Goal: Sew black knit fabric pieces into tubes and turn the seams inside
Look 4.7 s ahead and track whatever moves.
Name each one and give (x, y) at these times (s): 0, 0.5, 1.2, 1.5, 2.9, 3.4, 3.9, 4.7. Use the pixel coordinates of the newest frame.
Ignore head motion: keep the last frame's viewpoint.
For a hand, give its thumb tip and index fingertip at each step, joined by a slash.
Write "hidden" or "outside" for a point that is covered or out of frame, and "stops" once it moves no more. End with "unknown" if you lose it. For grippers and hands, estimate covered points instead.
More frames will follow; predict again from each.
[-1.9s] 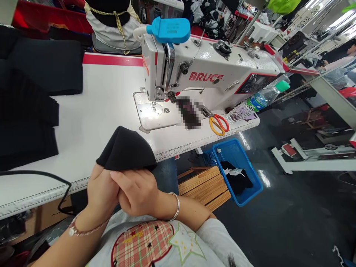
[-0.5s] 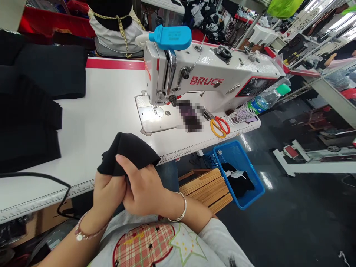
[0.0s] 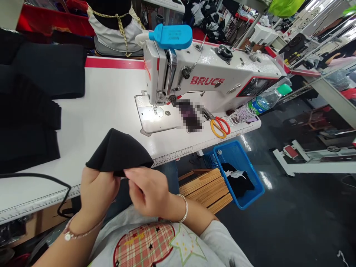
black knit fabric tube: (118, 154) (135, 165) (134, 186) (135, 189) (133, 217) (136, 214) (144, 196) (135, 178)
right hand: (134, 184)/(124, 170) (156, 160)/(151, 157) (148, 181)/(143, 176) (154, 198)/(147, 182) (152, 209)/(146, 209) (146, 176)/(138, 189) (140, 186)/(137, 196) (147, 194)/(157, 186)

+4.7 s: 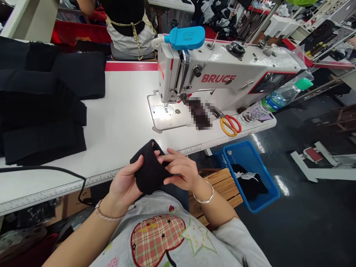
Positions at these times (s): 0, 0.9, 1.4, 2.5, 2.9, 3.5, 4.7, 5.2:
black knit fabric tube: (149, 169) (158, 181) (152, 179) (158, 159) (152, 162) (158, 165) (156, 164) (155, 162)
left hand: (144, 156)/(151, 143) (157, 188)/(170, 186) (151, 183)/(164, 183) (156, 168)/(151, 156) (156, 167)/(150, 162) (152, 170)/(145, 169) (154, 161)/(158, 159) (147, 154)/(155, 150)
right hand: (161, 183)/(169, 178) (169, 161)/(158, 161) (176, 149)/(175, 143) (165, 161)/(162, 156) (164, 165)/(162, 162) (160, 169)/(163, 166) (205, 130)/(206, 124) (184, 144)/(178, 141)

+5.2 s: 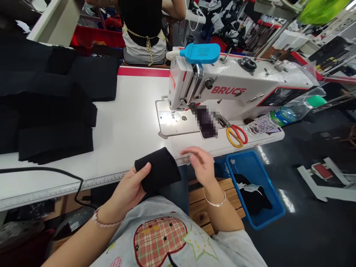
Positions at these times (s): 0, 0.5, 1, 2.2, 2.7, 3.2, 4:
black knit fabric tube: (159, 170) (152, 168) (165, 183) (153, 201) (140, 204) (150, 200) (151, 200)
left hand: (152, 161)/(160, 157) (144, 163)/(152, 156) (166, 203)/(177, 190) (147, 222)/(148, 233) unknown
right hand: (189, 154)/(184, 150) (169, 173)/(168, 176) (178, 170)/(170, 171) (140, 190)/(145, 195) (138, 174)/(145, 191) (134, 173)/(145, 187) (130, 182)/(150, 195)

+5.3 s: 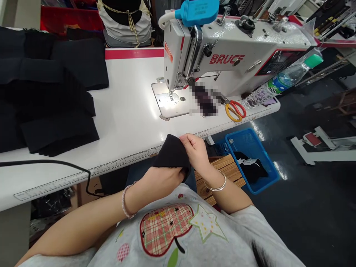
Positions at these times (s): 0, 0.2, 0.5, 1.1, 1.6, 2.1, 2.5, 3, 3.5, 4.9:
black knit fabric tube: (173, 154) (172, 157) (172, 161) (172, 147) (169, 144) (167, 142) (167, 141) (166, 140) (158, 130) (162, 131)
left hand: (175, 172)/(183, 170) (175, 174)/(185, 168) (178, 175)/(191, 162) (171, 142)/(176, 137) (161, 132)/(169, 129) (159, 132)/(168, 129) (158, 131)/(167, 127) (156, 131)/(166, 126) (153, 125)/(160, 126) (169, 135)/(167, 154)
right hand: (180, 134)/(186, 148) (180, 137)/(190, 151) (179, 136)/(192, 151) (204, 146)/(182, 146) (182, 136)/(181, 143) (178, 133)/(178, 140) (177, 130)/(177, 139) (177, 127)/(182, 140) (166, 147)/(162, 136) (167, 143)/(165, 128)

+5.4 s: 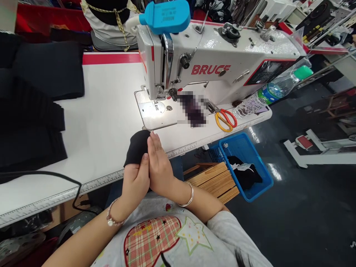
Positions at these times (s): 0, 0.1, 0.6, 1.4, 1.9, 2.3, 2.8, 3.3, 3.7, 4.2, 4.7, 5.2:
black knit fabric tube: (138, 148) (137, 148) (133, 148) (131, 150) (129, 149) (131, 147) (130, 147) (133, 147) (134, 148) (134, 148) (133, 148) (131, 149)
left hand: (150, 157)/(147, 175) (149, 159)/(147, 178) (145, 158)/(141, 180) (147, 161)/(135, 180) (147, 161)/(135, 176) unknown
right hand: (147, 156)/(146, 136) (145, 156)/(144, 137) (145, 156)/(141, 136) (141, 159)/(144, 141) (142, 156)/(139, 136) (153, 154)/(139, 138) (154, 152)/(140, 141) (155, 154)/(139, 142) (153, 152)/(139, 146) (153, 155)/(141, 144) (148, 151)/(139, 148) (155, 153)/(143, 145)

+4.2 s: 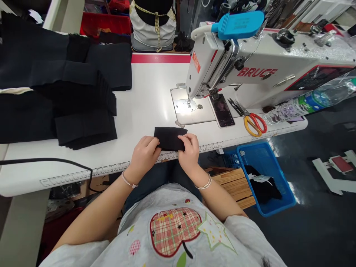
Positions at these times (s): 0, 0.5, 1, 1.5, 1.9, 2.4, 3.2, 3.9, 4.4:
left hand: (155, 144)/(160, 146) (160, 147)/(164, 150) (155, 146)/(161, 146) (158, 150)/(163, 149) (158, 150)/(162, 148) (157, 150)/(162, 148) (156, 152)/(163, 148) (154, 153)/(161, 149) (151, 155)/(160, 149)
right hand: (184, 148)/(176, 136) (181, 144)/(173, 140) (186, 146)/(177, 137) (183, 144)/(174, 140) (187, 146)/(177, 142) (182, 144)/(175, 139) (179, 146)/(172, 142) stops

